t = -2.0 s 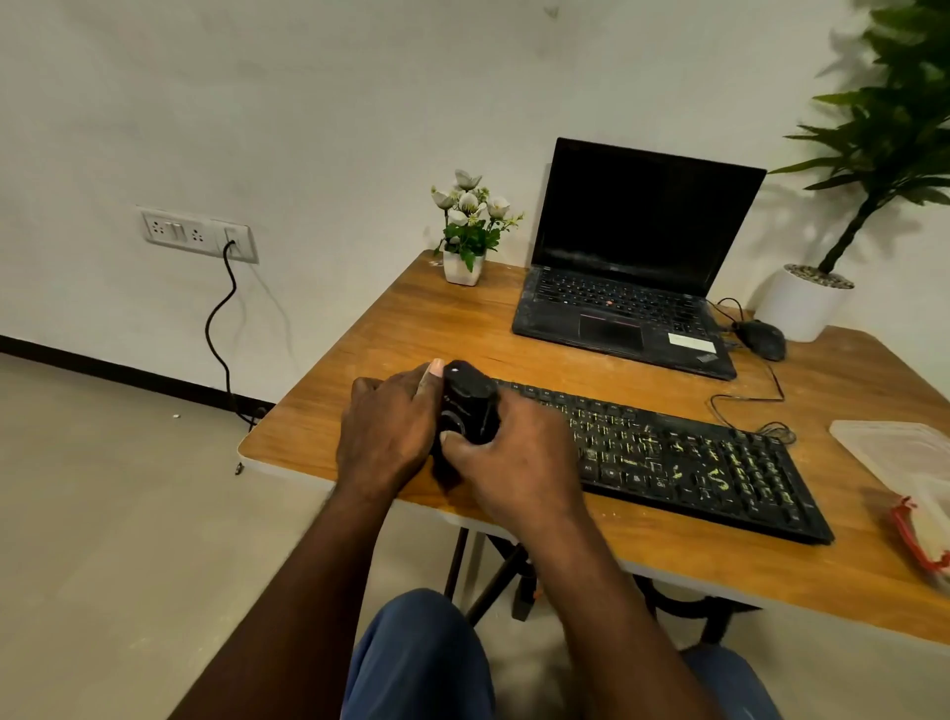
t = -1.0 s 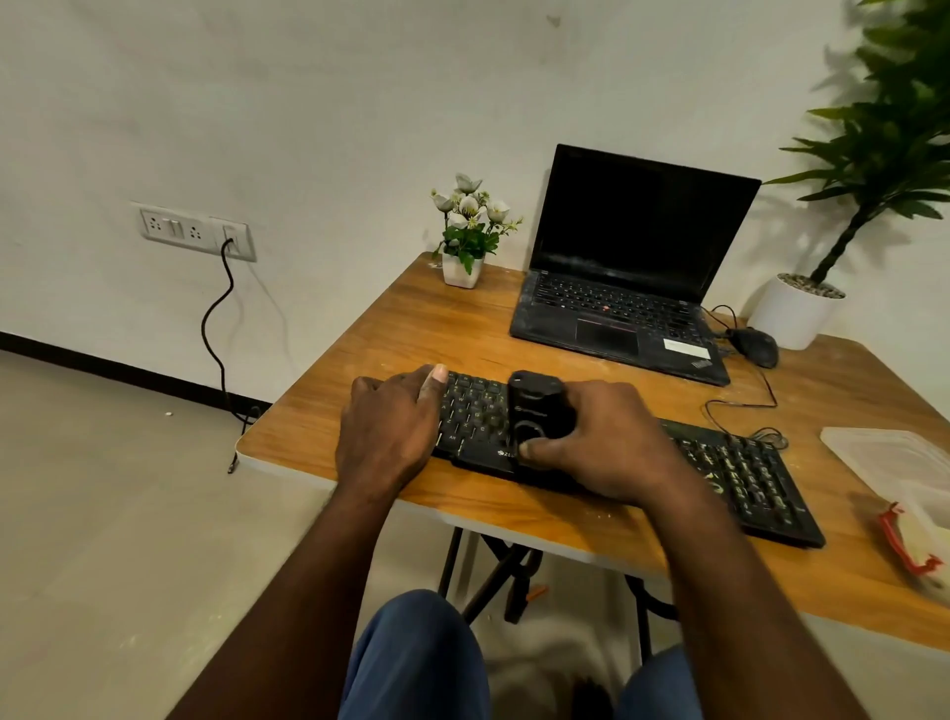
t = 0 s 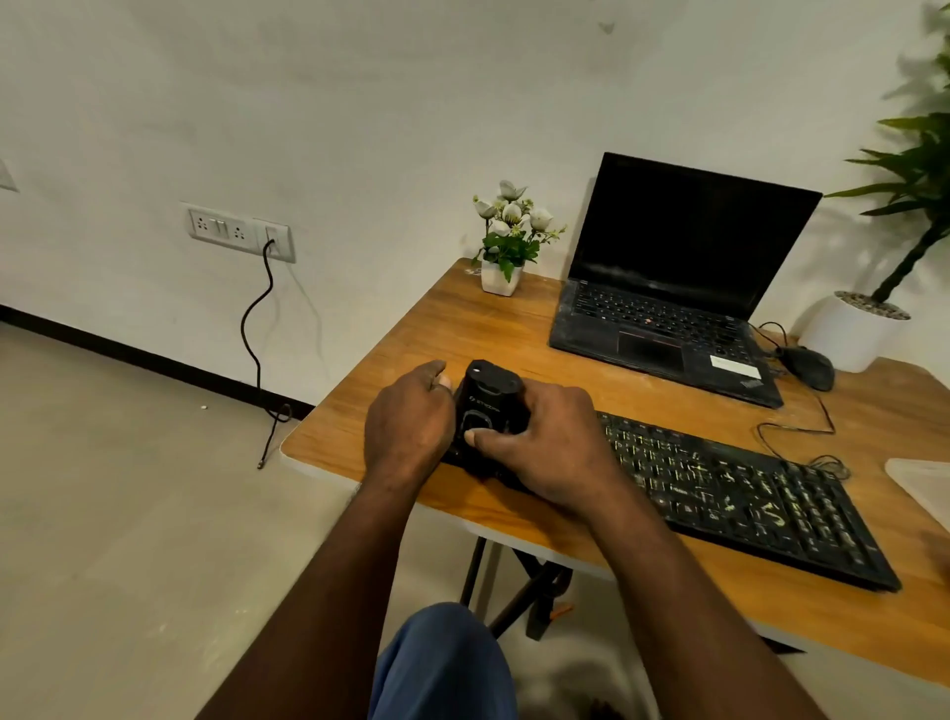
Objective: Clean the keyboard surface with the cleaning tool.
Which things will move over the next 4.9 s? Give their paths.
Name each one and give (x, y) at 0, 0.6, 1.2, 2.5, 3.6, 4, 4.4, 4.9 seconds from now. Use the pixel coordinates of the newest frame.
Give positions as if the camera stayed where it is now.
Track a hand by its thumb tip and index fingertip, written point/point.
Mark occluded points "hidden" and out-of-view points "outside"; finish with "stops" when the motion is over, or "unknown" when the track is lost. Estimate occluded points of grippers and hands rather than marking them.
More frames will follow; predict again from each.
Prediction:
black keyboard cleaning brush: (487, 411) (564, 426) (491, 432) (585, 464) (470, 487) (580, 464) (522, 404) (492, 409)
left hand: (439, 378)/(445, 358) (470, 386)/(458, 372) (456, 395)/(470, 392) (469, 391)/(472, 390) (470, 393)/(474, 393) (470, 392)/(474, 393) (468, 393)/(473, 394) (461, 395)/(470, 391)
right hand: (473, 430)/(486, 393) (548, 456)/(551, 412) (481, 463)/(478, 422) (566, 494)/(563, 451) (465, 513)/(457, 479) (560, 500)/(564, 458) (508, 437)/(512, 395) (483, 442)/(480, 404)

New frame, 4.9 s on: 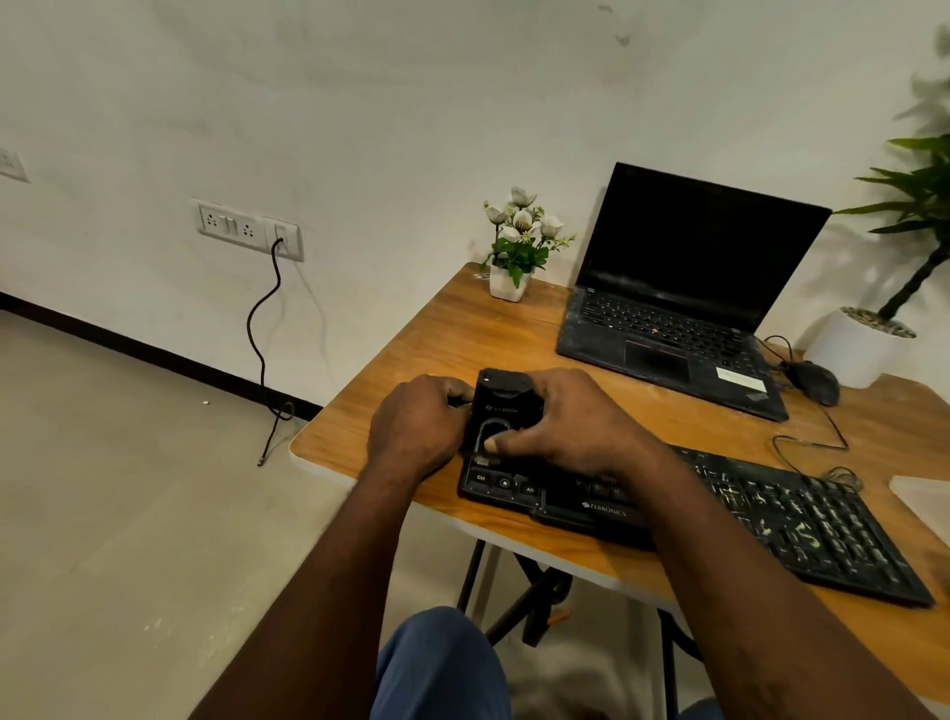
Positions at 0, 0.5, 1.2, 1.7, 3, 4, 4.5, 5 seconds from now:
black keyboard cleaning brush: (502, 414) (553, 375) (525, 416) (547, 433) (583, 438) (663, 402) (669, 429) (655, 456)
left hand: (469, 399)/(478, 395) (477, 396)/(483, 395) (477, 397)/(483, 394) (477, 398)/(485, 395) (478, 398)/(486, 395) (484, 399)/(487, 391) (570, 408)/(550, 395) (607, 414)/(611, 424)
right hand: (491, 447)/(490, 409) (537, 403)/(552, 367) (513, 453)/(516, 417) (540, 471)/(532, 426) (573, 474)/(574, 432) (639, 424)/(667, 395) (649, 456)/(663, 421) (642, 489)/(652, 453)

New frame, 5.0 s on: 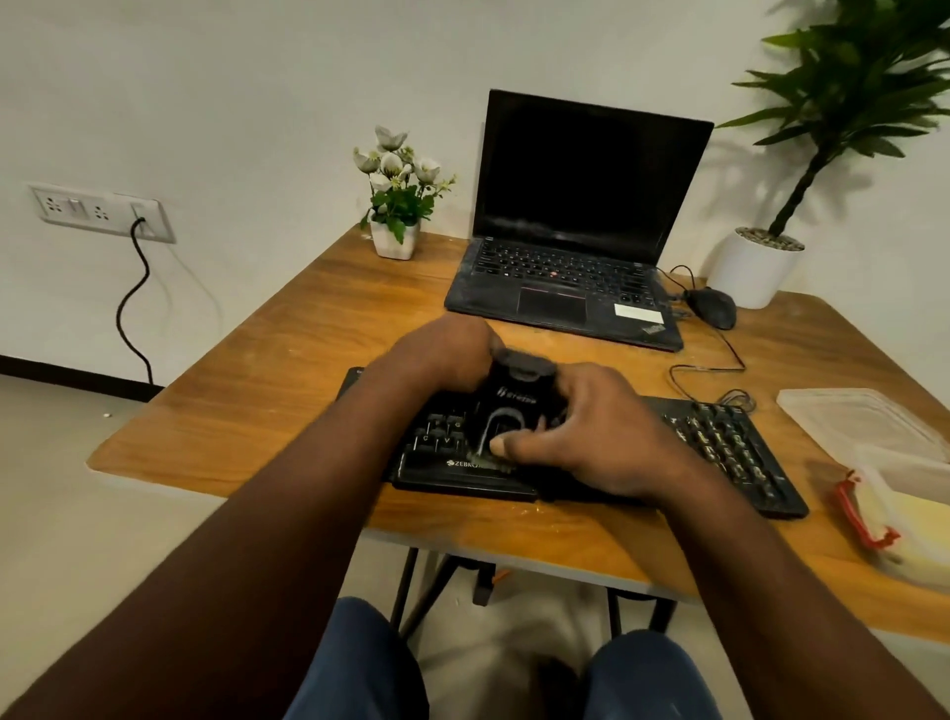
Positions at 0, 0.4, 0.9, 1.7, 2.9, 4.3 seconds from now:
black keyboard cleaning brush: (514, 407) (537, 357) (509, 375) (508, 390) (530, 373) (552, 390)
right hand: (500, 446)/(512, 404) (522, 390)/(530, 352) (502, 409)/(493, 363) (502, 431)/(495, 379) (516, 407)/(521, 356) (539, 433)/(531, 380)

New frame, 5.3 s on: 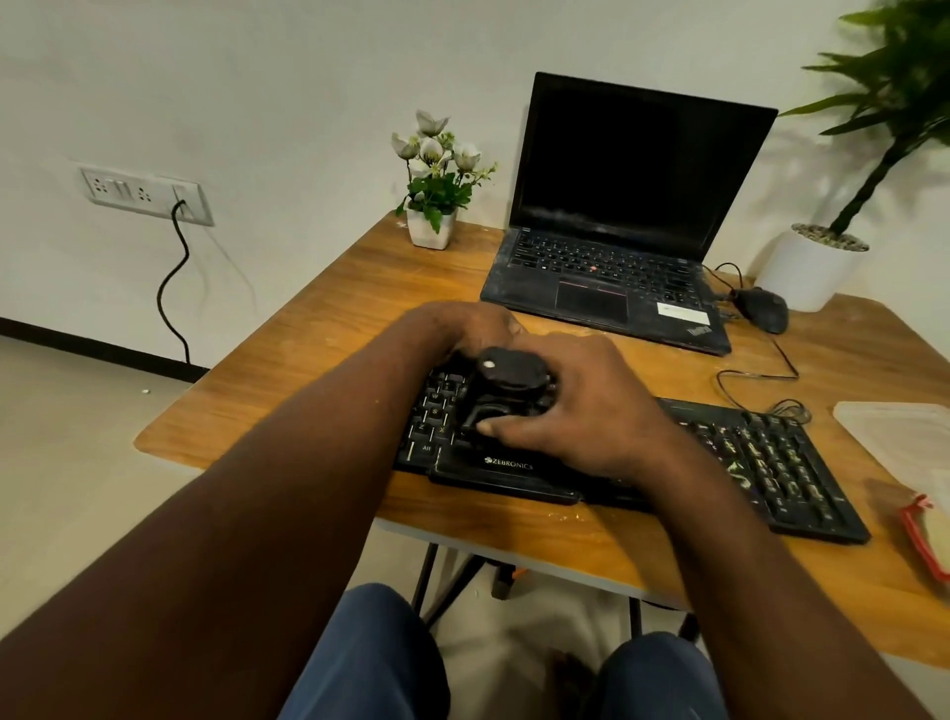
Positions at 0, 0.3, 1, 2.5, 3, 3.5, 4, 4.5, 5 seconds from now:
black keyboard cleaning brush: (505, 395) (566, 407) (640, 405) (666, 488) (649, 429) (617, 400) (602, 378) (604, 401) (619, 445)
left hand: (513, 375)/(519, 376) (528, 376)/(530, 381) (539, 376)/(535, 383) (533, 371)/(533, 381) (536, 371)/(535, 381) stops
right hand: (485, 433)/(483, 378) (549, 447)/(550, 400) (621, 451)/(621, 397) (634, 529)/(658, 458) (618, 458)/(644, 403) (606, 428)/(610, 370) (592, 412)/(594, 351) (596, 449)/(585, 383) (621, 495)/(598, 427)

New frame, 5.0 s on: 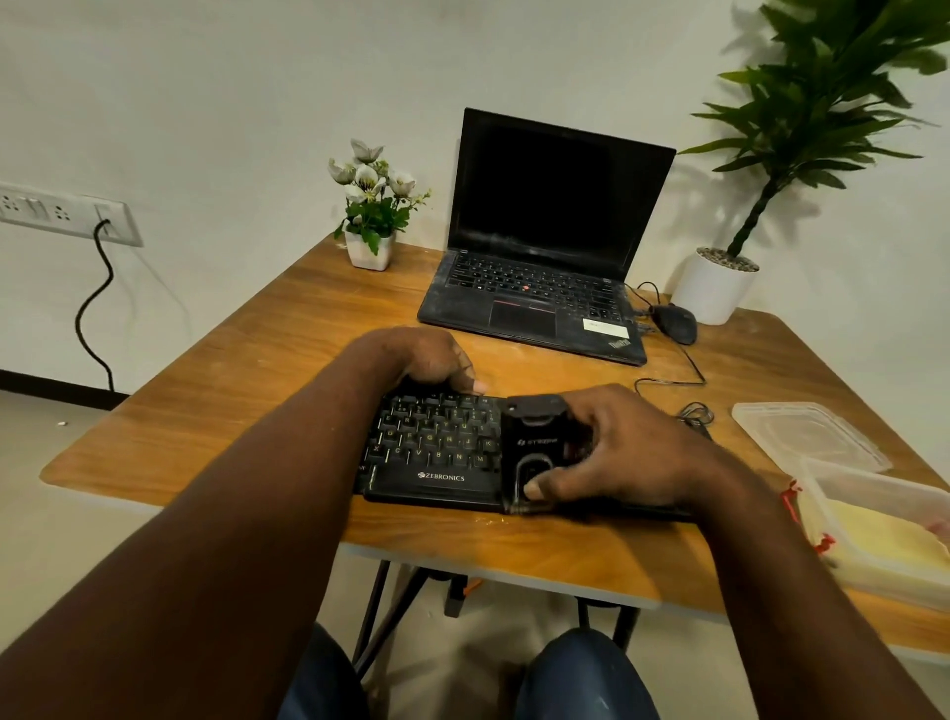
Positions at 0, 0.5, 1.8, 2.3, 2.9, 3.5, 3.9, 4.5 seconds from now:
black keyboard cleaning brush: (534, 450) (555, 431) (515, 355) (508, 360) (530, 352) (539, 371) (539, 380) (521, 366)
left hand: (473, 389)/(468, 397) (473, 391)/(467, 397) (468, 391)/(469, 395) (463, 393)/(475, 398) (485, 395)/(471, 403) (495, 393)/(472, 400) (498, 393)/(472, 402) (491, 391)/(471, 400)
right hand: (536, 495)/(517, 434) (554, 473)/(539, 419) (502, 385)/(512, 340) (504, 388)/(505, 343) (521, 380)/(529, 343) (535, 390)/(539, 342) (543, 407)/(537, 368) (519, 394)/(519, 354)

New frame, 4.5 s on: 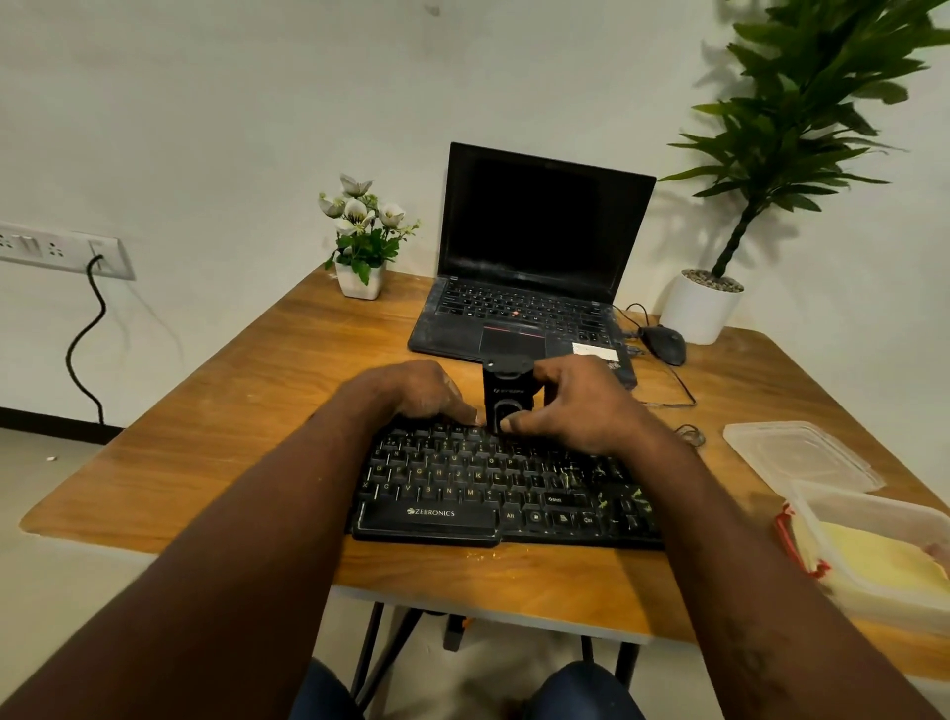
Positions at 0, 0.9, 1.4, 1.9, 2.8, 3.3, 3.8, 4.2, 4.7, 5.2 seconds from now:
black keyboard cleaning brush: (509, 395) (576, 411) (513, 408) (553, 415) (567, 412) (521, 407) (532, 413) (536, 405) (541, 399) (511, 406)
left hand: (481, 420)/(461, 430) (504, 423)/(463, 430) (494, 416)/(459, 430) (502, 419)/(464, 430) (500, 418)/(462, 430) (492, 415)/(456, 429) (495, 418)/(461, 432) (497, 419)/(463, 431) (498, 419)/(460, 432) (483, 415)/(453, 428)
right hand: (507, 424)/(508, 383) (574, 438)/(578, 410) (509, 440)/(515, 388) (548, 450)/(546, 407) (552, 438)/(562, 394) (521, 432)/(515, 392) (529, 443)/(524, 399) (531, 433)/(536, 394) (536, 424)/(539, 391) (505, 439)/(508, 395)

